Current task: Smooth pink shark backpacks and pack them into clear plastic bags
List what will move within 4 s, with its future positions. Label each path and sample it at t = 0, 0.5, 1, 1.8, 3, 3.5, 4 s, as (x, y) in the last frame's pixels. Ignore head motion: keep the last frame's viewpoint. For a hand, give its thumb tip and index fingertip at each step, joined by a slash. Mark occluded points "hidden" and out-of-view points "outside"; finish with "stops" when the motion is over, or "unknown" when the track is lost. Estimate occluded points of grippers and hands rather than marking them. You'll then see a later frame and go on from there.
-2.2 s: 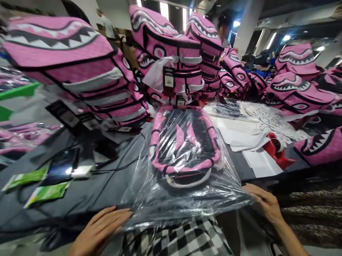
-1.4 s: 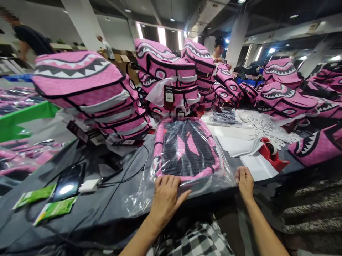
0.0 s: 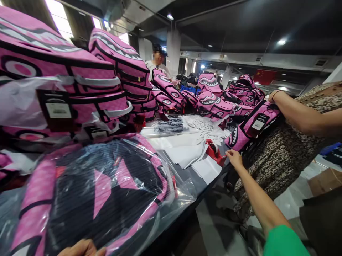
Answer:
clear plastic bag: hidden hidden (114, 213) (110, 223) (106, 222) hidden hidden
pink shark backpack: hidden hidden (106, 194) (107, 190) (100, 198) hidden hidden
right hand: (223, 151)/(226, 155) (220, 151)/(223, 154) (225, 157)/(230, 166) (151, 203)/(155, 194) (224, 151)/(226, 155) (221, 150)/(224, 154) (222, 156)/(227, 167)

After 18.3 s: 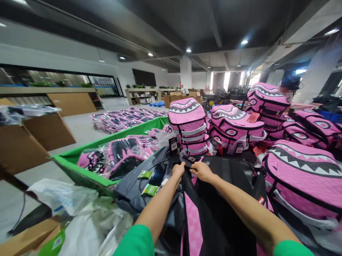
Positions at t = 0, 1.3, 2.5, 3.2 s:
pink shark backpack with black straps: (224, 210) (228, 205) (232, 209) (226, 206)
left hand: (185, 160)/(183, 163) (220, 151)/(214, 153) (259, 182)/(256, 181) (255, 216)/(252, 218)
right hand: (190, 170)/(193, 174) (220, 254)/(225, 247) (271, 197)/(273, 198) (234, 165)/(237, 160)

